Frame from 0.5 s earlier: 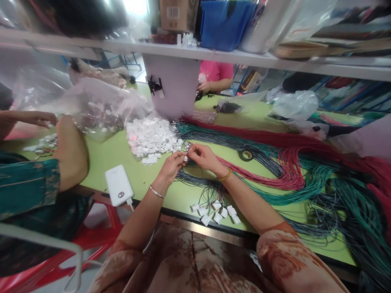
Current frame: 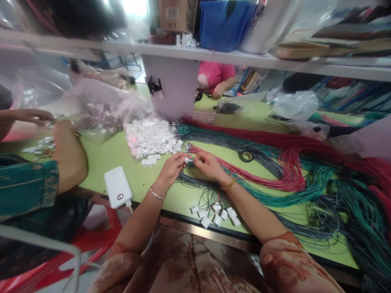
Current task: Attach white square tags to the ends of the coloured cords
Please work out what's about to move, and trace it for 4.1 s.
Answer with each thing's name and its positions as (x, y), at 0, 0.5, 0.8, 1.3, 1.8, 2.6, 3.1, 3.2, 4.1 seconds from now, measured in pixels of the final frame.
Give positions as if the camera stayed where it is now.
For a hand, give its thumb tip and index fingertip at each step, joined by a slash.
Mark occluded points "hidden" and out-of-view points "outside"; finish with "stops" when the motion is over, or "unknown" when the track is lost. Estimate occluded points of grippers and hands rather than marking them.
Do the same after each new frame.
thin red cord: hidden hidden hidden (203, 149) (192, 154) (194, 160) (194, 161) (195, 161) hidden
left hand: (187, 158)/(188, 157) (192, 161)/(191, 160) (191, 160)/(191, 160) (190, 160)/(189, 160) (187, 158)/(187, 157) (191, 159)/(190, 158) (193, 160)/(192, 161) (193, 159)/(192, 160) (169, 167)/(173, 167)
right hand: (194, 162)/(197, 165) (190, 164)/(195, 168) (202, 150)/(203, 151) (204, 147)/(203, 149) (191, 155)/(196, 159) (194, 161)/(199, 165) (192, 162)/(197, 166) (192, 163)/(198, 167) (193, 173)/(193, 176)

